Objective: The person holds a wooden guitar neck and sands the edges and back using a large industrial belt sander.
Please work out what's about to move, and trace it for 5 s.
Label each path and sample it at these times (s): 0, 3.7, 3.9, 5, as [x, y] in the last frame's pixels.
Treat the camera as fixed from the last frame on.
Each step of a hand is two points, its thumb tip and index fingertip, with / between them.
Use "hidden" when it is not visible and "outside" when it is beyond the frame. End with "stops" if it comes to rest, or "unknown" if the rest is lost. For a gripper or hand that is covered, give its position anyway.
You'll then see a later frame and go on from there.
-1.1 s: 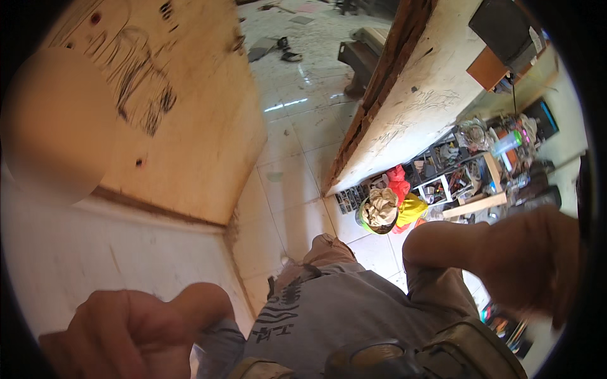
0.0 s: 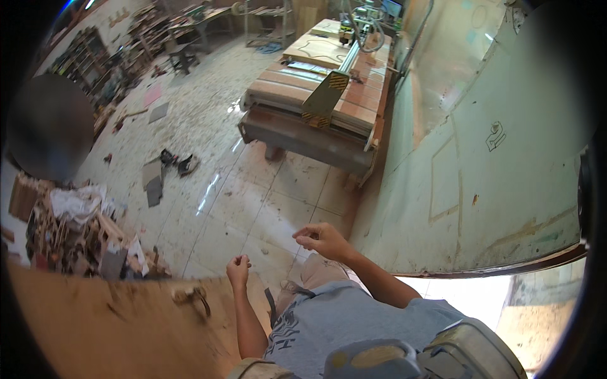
left hand: [245, 256]/[246, 258] [207, 186]/[206, 190] [204, 181]/[203, 185] [162, 119]/[163, 123]

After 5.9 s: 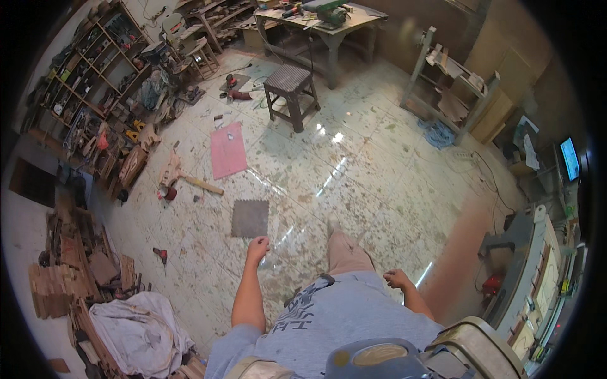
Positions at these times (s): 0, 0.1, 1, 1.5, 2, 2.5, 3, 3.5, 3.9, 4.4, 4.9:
dark brown plastic stool: [290, 93] [290, 93] [290, 93] [290, 93] [290, 93] [294, 83] [299, 83] [293, 95] [285, 65] stops
left hand: [267, 239]/[267, 242] [265, 213]/[265, 216] [210, 145]/[212, 149] [213, 88]/[213, 92] [220, 84]/[220, 88] [220, 68]/[218, 72] [208, 71]/[207, 75] [223, 60]/[222, 63] [228, 60]/[227, 64] [228, 60]/[228, 64] [242, 56]/[241, 60]
right hand: [384, 275]/[385, 276] [378, 252]/[380, 254] [306, 127]/[311, 131] [289, 102]/[293, 107] [272, 74]/[278, 78] [272, 76]/[281, 77] [283, 79]/[292, 80] [281, 95]/[287, 98] [284, 46]/[288, 49] [309, 2]/outside outside

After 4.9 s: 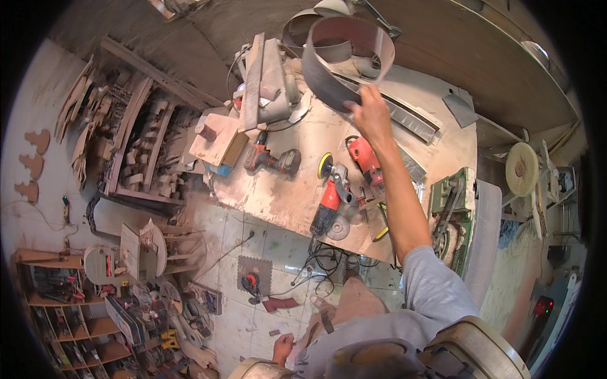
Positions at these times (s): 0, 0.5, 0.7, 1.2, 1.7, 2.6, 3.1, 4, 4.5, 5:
wooden guitar neck with dark fretboard: [403, 159] [403, 159] [403, 159] [363, 123] [370, 126] [364, 288] [330, 322] [284, 362] [286, 367] [288, 360]
dark sanding belt loop with reddish inside: [347, 63] [250, 54] [254, 64] stops
left hand: [291, 335]/[292, 336] [289, 334]/[290, 334] [290, 338]/[291, 338] [289, 340]/[289, 339] [287, 329]/[287, 329] [276, 307]/[278, 302] [272, 337]/[297, 316] [264, 330]/[276, 316] [259, 320]/[270, 309] [276, 345]/[310, 351]
right hand: [346, 103]/[360, 92] [265, 80]/[276, 65] [265, 89]/[271, 68] [376, 143]/[384, 129] [383, 154]/[388, 146] [359, 348]/[348, 315] outside/[327, 349] [326, 375]/[310, 363] [327, 371]/[306, 364] [329, 369]/[310, 368]

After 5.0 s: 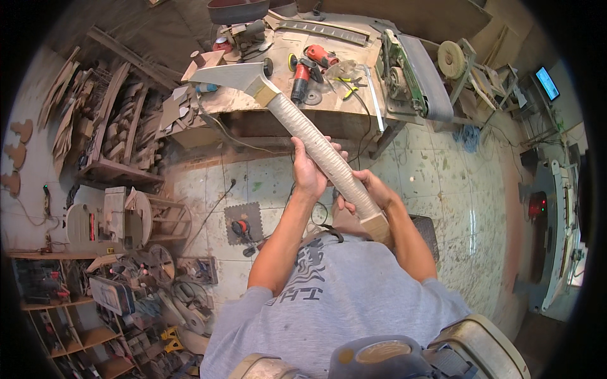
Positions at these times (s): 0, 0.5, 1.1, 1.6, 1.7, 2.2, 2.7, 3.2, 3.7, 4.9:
wooden guitar neck with dark fretboard: [308, 137] [295, 137] [241, 117] [244, 118] [247, 126] [243, 160] [192, 231] [224, 240] [223, 211] [345, 189]
dark brown plastic stool: [425, 235] [425, 235] [425, 235] [425, 235] [425, 235] [425, 235] [425, 235] [425, 235] [425, 235] [418, 247]
long silver metal ruler: [375, 98] [375, 98] [377, 99] [356, 87] stops
left hand: [291, 139]/[326, 140] [273, 138]/[306, 137] [239, 131]/[259, 137] [205, 111]/[235, 112] [199, 117]/[230, 117] [193, 151]/[221, 147] [166, 227]/[191, 223] [214, 241]/[231, 246] [214, 210]/[233, 221] [352, 184]/[326, 201]
right hand: [355, 173]/[335, 186] [350, 167]/[339, 180] [378, 129]/[386, 131] [351, 114]/[349, 114] [353, 125]/[351, 123] [398, 263]/[395, 267] [388, 228]/[389, 231] [391, 232]/[391, 232] [384, 244]/[382, 246] [420, 247]/[424, 244]

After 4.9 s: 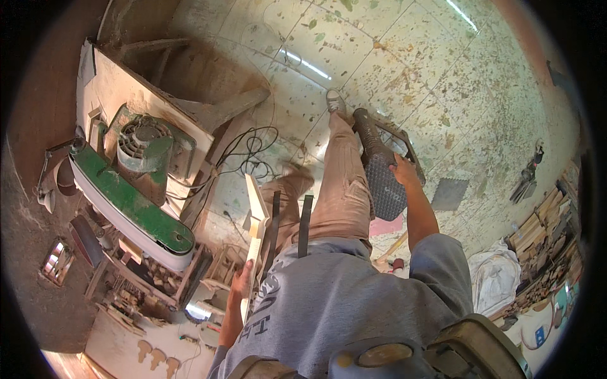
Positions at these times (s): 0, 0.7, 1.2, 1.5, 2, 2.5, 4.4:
wooden guitar neck with dark fretboard: [253, 248] [257, 227] [276, 199] [286, 181] [281, 199] [264, 260] [239, 240]
dark brown plastic stool: [387, 171] [373, 182] [325, 172] [327, 165] [294, 228] hidden hidden
left hand: [248, 261]/[253, 270] [251, 231]/[252, 241] [269, 208]/[274, 216] [278, 192]/[284, 197] [292, 223]/[288, 201] [280, 251]/[277, 218] [270, 189]/[258, 182]
right hand: [390, 167]/[396, 151] [371, 193]/[372, 177] [364, 174]/[365, 167] [368, 161]/[371, 157] [356, 135]/[347, 118] [226, 354]/[192, 320] [172, 342]/[152, 323]

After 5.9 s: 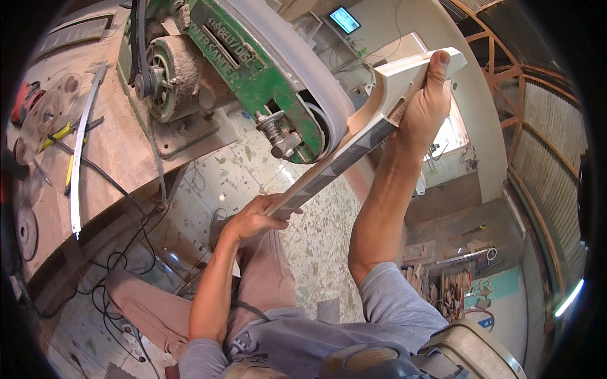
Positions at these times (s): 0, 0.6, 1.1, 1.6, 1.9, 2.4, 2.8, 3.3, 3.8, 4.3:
left hand: [284, 228]/[298, 209] [286, 233]/[299, 214] [291, 235]/[303, 220] [292, 239]/[304, 225] [290, 243]/[303, 221] [290, 243]/[305, 223] [290, 226]/[289, 213] [262, 210]/[261, 194] [269, 203]/[268, 192] [275, 203]/[274, 192]
right hand: [448, 60]/[422, 61] [444, 63]/[431, 69] [440, 65]/[431, 75] [437, 65]/[434, 74] [436, 66]/[436, 75] [435, 65]/[434, 76] [442, 67]/[421, 62] [446, 58]/[408, 28] [437, 54]/[414, 38] [433, 50]/[416, 45]

